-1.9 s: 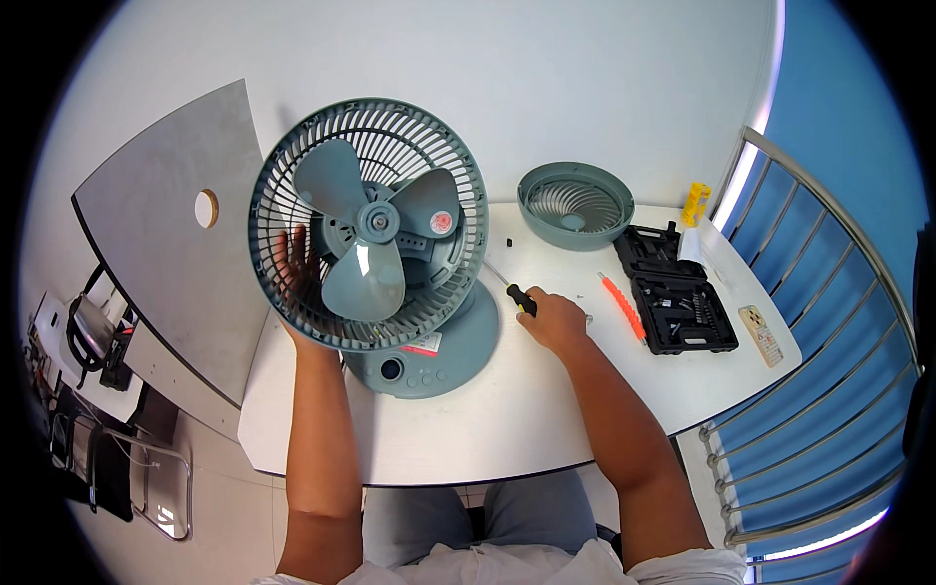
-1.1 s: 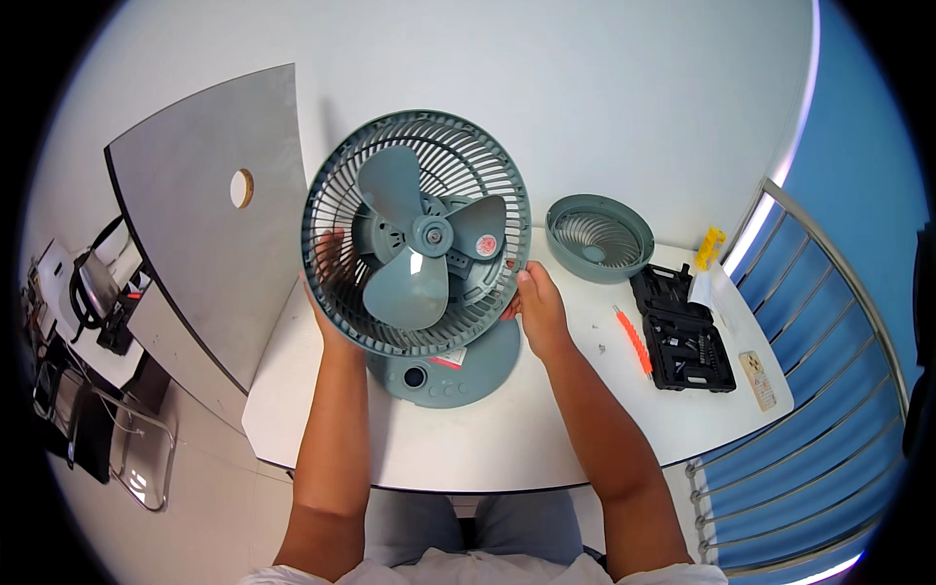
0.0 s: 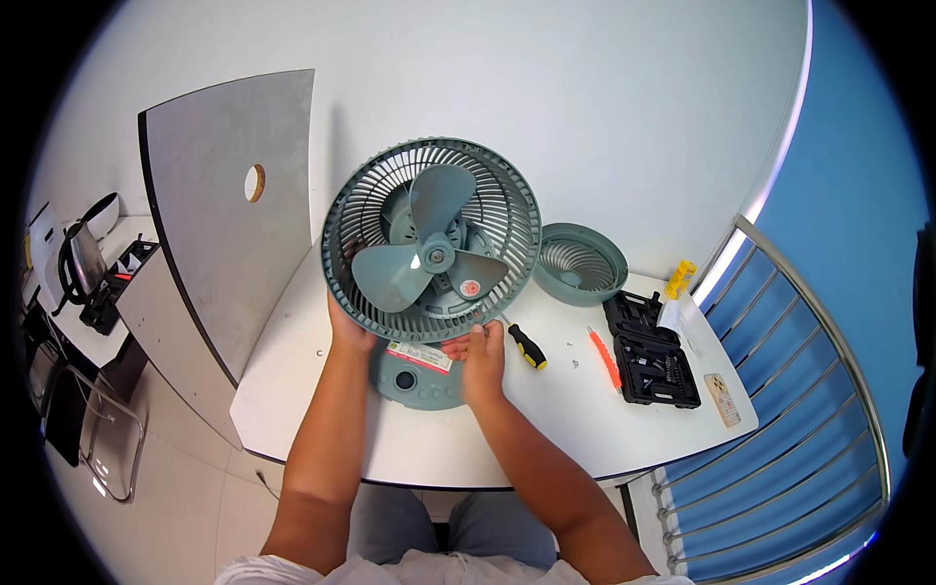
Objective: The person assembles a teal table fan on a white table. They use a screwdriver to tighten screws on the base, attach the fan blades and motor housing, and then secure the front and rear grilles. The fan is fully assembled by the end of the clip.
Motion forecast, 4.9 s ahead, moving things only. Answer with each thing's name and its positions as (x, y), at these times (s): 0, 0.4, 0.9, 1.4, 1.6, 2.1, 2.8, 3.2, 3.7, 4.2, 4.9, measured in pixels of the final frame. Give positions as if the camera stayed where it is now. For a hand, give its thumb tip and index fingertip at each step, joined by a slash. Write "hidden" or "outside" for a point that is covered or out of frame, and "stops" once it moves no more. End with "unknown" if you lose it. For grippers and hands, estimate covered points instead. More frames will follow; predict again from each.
left hand: (335, 264)/(360, 243) (309, 270)/(338, 240) (321, 273)/(347, 240) (332, 331)/(325, 294) (331, 211)/(323, 169) (355, 210)/(361, 177) (319, 201)/(334, 179) (314, 197)/(329, 179) (321, 200)/(335, 184) (332, 200)/(345, 179) (335, 262)/(334, 235)
right hand: (475, 324)/(468, 325) (517, 305)/(510, 291) (496, 316)/(499, 295) (513, 314)/(496, 290) (519, 319)/(500, 294) (509, 323)/(488, 297) (483, 334)/(479, 308) (460, 340)/(478, 308) (453, 340)/(473, 309) (469, 334)/(478, 307) (517, 275)/(514, 267)

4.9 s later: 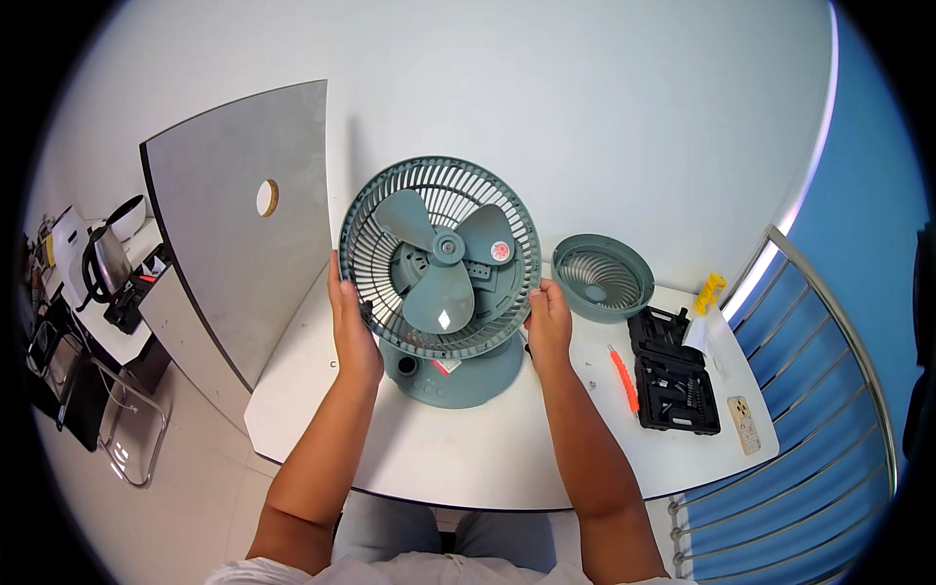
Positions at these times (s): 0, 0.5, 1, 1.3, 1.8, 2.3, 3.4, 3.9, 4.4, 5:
teal table fan: (443, 281) (438, 276) (441, 272) (442, 273) (445, 273) (445, 303) stops
teal spiral front grille: (601, 278) (601, 278) (601, 278) (604, 279) (600, 292) (659, 305) (443, 216) (454, 249) (451, 237) (464, 241)
left hand: (338, 279)/(342, 250) (329, 239)/(342, 216) (318, 288)/(344, 264) (334, 296)/(352, 273) (343, 293)/(354, 270) (327, 292)/(310, 267) (315, 316)/(300, 250) (344, 309)/(330, 280) (332, 296)/(339, 262) (359, 309)/(350, 262)
right hand: (531, 291)/(528, 283) (503, 322)/(512, 313) (569, 310)/(577, 298) (611, 327)/(622, 308) (629, 293)/(639, 283) (728, 308)/(731, 295) (623, 308)/(606, 244) (583, 293)/(566, 257) (556, 266)/(538, 247) (570, 277)/(550, 255)

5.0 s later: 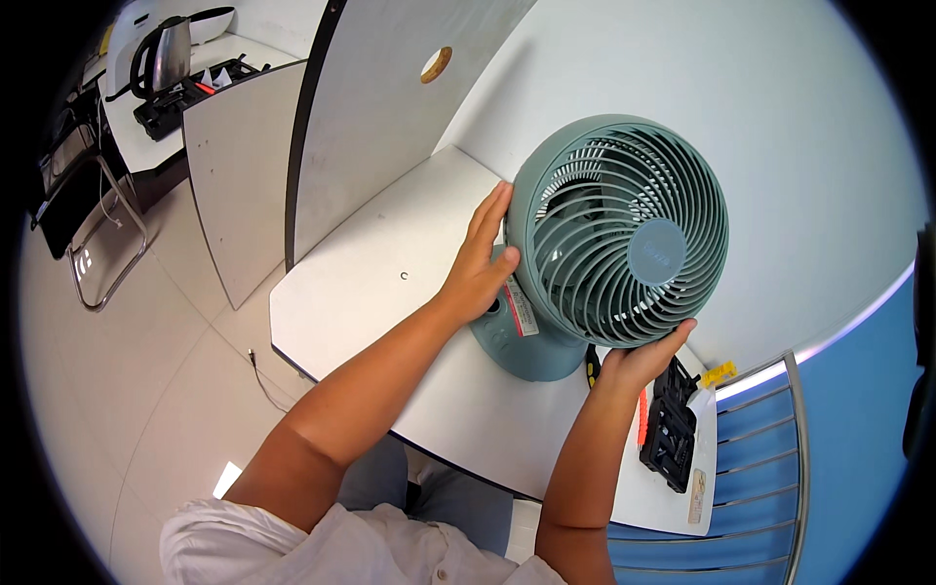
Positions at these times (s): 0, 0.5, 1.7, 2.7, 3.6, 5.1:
teal spiral front grille: (622, 234) (613, 233) (659, 204) (633, 222) (632, 230) (602, 230)
left hand: (518, 249)/(508, 188) (513, 241)/(499, 182) (565, 151)/(560, 94) (571, 111)/(583, 91) (535, 148)/(557, 118) (432, 209)/(468, 190)
right hand: (695, 322)/(677, 290) (680, 324)/(664, 292) (724, 327)/(733, 309) (632, 359)/(658, 333) (650, 354)/(668, 327) (698, 316)/(697, 293)

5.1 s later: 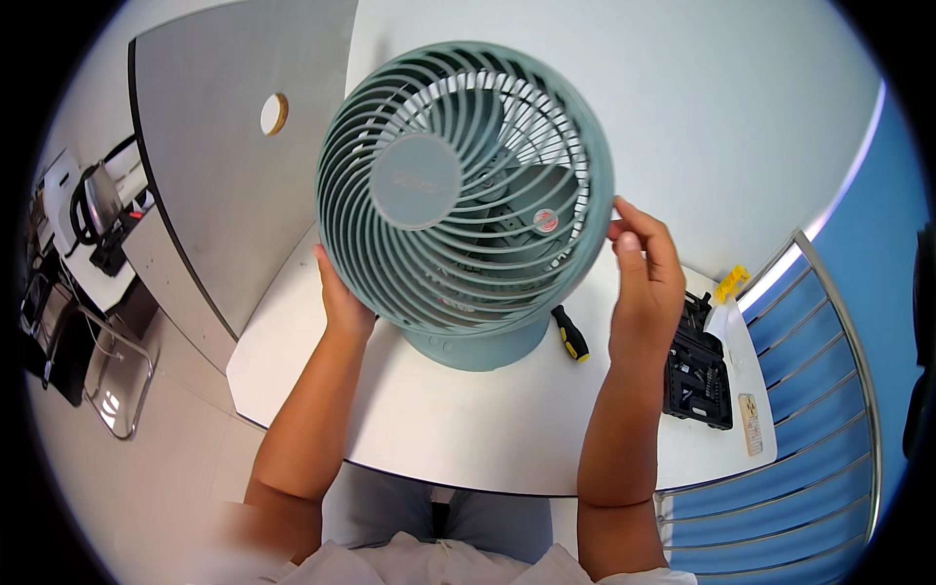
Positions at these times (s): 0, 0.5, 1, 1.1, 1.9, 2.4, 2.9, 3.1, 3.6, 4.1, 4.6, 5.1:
teal table fan: (477, 256) (477, 256) (477, 256) (477, 256) (471, 229) (475, 230) (478, 230) (480, 230) (508, 229) (513, 238) (525, 247) (505, 248)
teal spiral front grille: (458, 187) (435, 191) (470, 191) (473, 188) (480, 186) (527, 198) (550, 200) (553, 201) (600, 190) (610, 149) (591, 107) (589, 113)
left hand: (310, 245)/(347, 211) (301, 234)/(340, 203) (317, 238)/(346, 208) (322, 231)/(343, 193) (331, 221)/(347, 179) (477, 299)/(389, 232) (461, 317)/(397, 263) (369, 210)/(377, 203) (449, 229)/(407, 191) (400, 238)/(358, 179) (435, 214)/(406, 173) (532, 99)/(510, 32)
right hand: (624, 232)/(614, 204) (569, 270)/(586, 211) (560, 253)/(615, 223) (558, 250)/(610, 222) (564, 244)/(604, 219) (625, 217)/(616, 195) (651, 231)/(623, 212) (636, 267)/(624, 222) (639, 226)/(620, 210) (631, 228)/(609, 216) (651, 228)/(616, 207) (662, 221)/(627, 190)

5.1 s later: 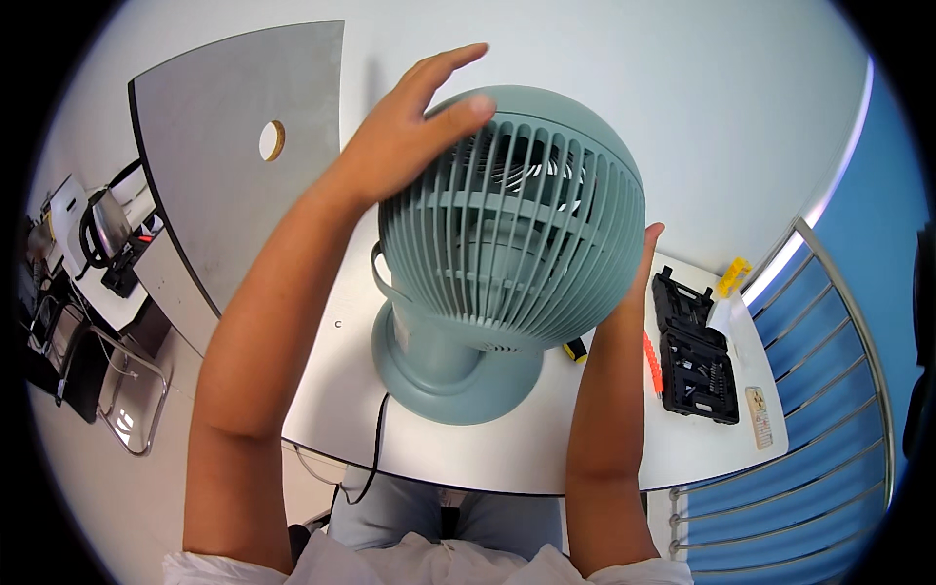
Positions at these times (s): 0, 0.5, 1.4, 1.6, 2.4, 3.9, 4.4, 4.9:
teal table fan: (497, 256) (501, 259) (495, 256) (497, 258) (514, 264) (521, 261) (538, 244) (478, 248)
teal spiral front grille: (563, 120) (572, 110) (573, 110) (581, 111) (524, 126) (528, 125) (550, 114) (548, 113)
left hand: (494, 115)/(476, 51) (547, 112)/(520, 69) (530, 110)/(507, 77) (542, 110)/(523, 82) (517, 86)/(523, 83) (512, 91)/(510, 97) (523, 258)/(487, 157) (545, 285)/(516, 159)
right hand: (649, 219)/(614, 191) (648, 199)/(612, 174) (655, 194)/(616, 175) (659, 194)/(623, 173) (677, 193)/(640, 170) (669, 195)/(631, 175) (663, 190)/(622, 172) unknown

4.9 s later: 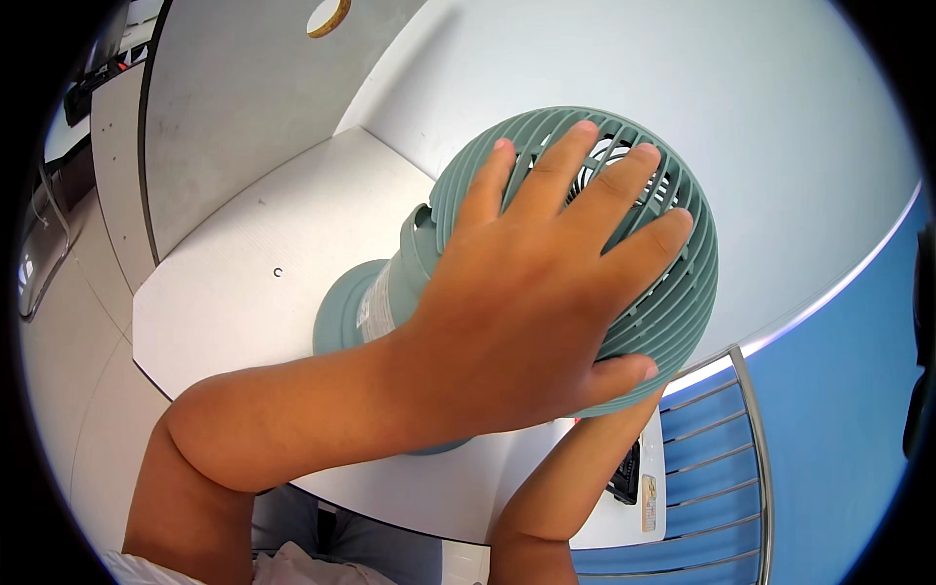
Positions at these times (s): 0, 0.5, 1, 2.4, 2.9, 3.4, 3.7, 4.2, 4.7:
teal table fan: (541, 278) (546, 279) (551, 278) (549, 276) (546, 281) (587, 273) (592, 276) stops
teal spiral front grille: (623, 165) (617, 162) (612, 158) (606, 148) (595, 176) (576, 274) (569, 282) stops
left hand: (613, 357)/(681, 226) (608, 360)/(678, 232) (593, 367)/(655, 230) (592, 374)/(648, 233) (590, 375)/(657, 236) (583, 370)/(643, 228) stops

